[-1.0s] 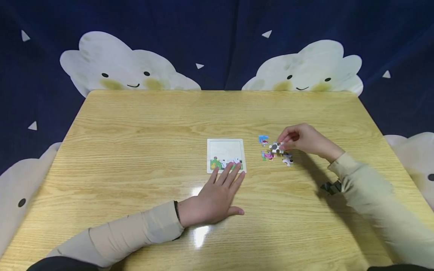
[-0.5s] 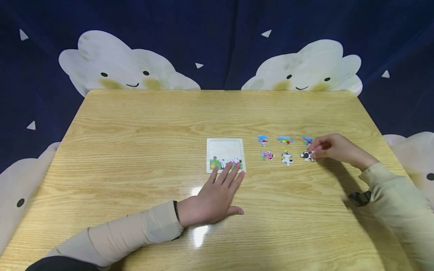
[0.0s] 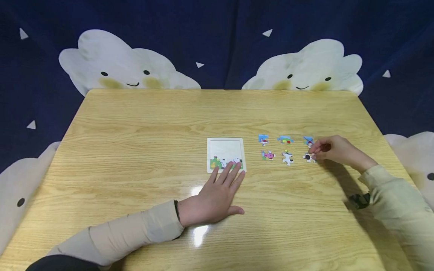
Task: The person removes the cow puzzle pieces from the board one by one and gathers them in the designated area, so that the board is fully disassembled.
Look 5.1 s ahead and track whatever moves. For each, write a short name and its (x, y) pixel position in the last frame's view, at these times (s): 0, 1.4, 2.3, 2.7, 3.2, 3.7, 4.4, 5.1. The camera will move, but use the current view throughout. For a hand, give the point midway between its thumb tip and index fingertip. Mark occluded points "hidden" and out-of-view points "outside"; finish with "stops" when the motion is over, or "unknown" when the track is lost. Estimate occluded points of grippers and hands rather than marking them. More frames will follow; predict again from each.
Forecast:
green and yellow corner puzzle piece: (216, 163) (216, 163) (216, 162) (229, 154) (262, 167) (271, 176) stops
right hand: (313, 155) (217, 154) (218, 157) (230, 150) (264, 162) (272, 171) (249, 159) (225, 158)

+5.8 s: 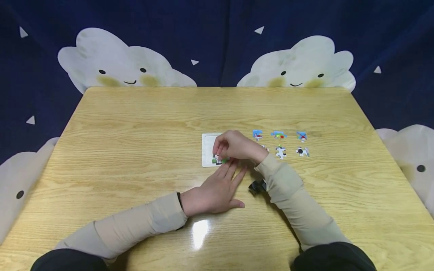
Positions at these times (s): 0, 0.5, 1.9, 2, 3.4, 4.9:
cow legs and grass edge puzzle piece: (219, 160) (234, 152) (285, 172) (285, 172) hidden hidden
right hand: (220, 156) (235, 148) (286, 169) (286, 170) (235, 149) (236, 145)

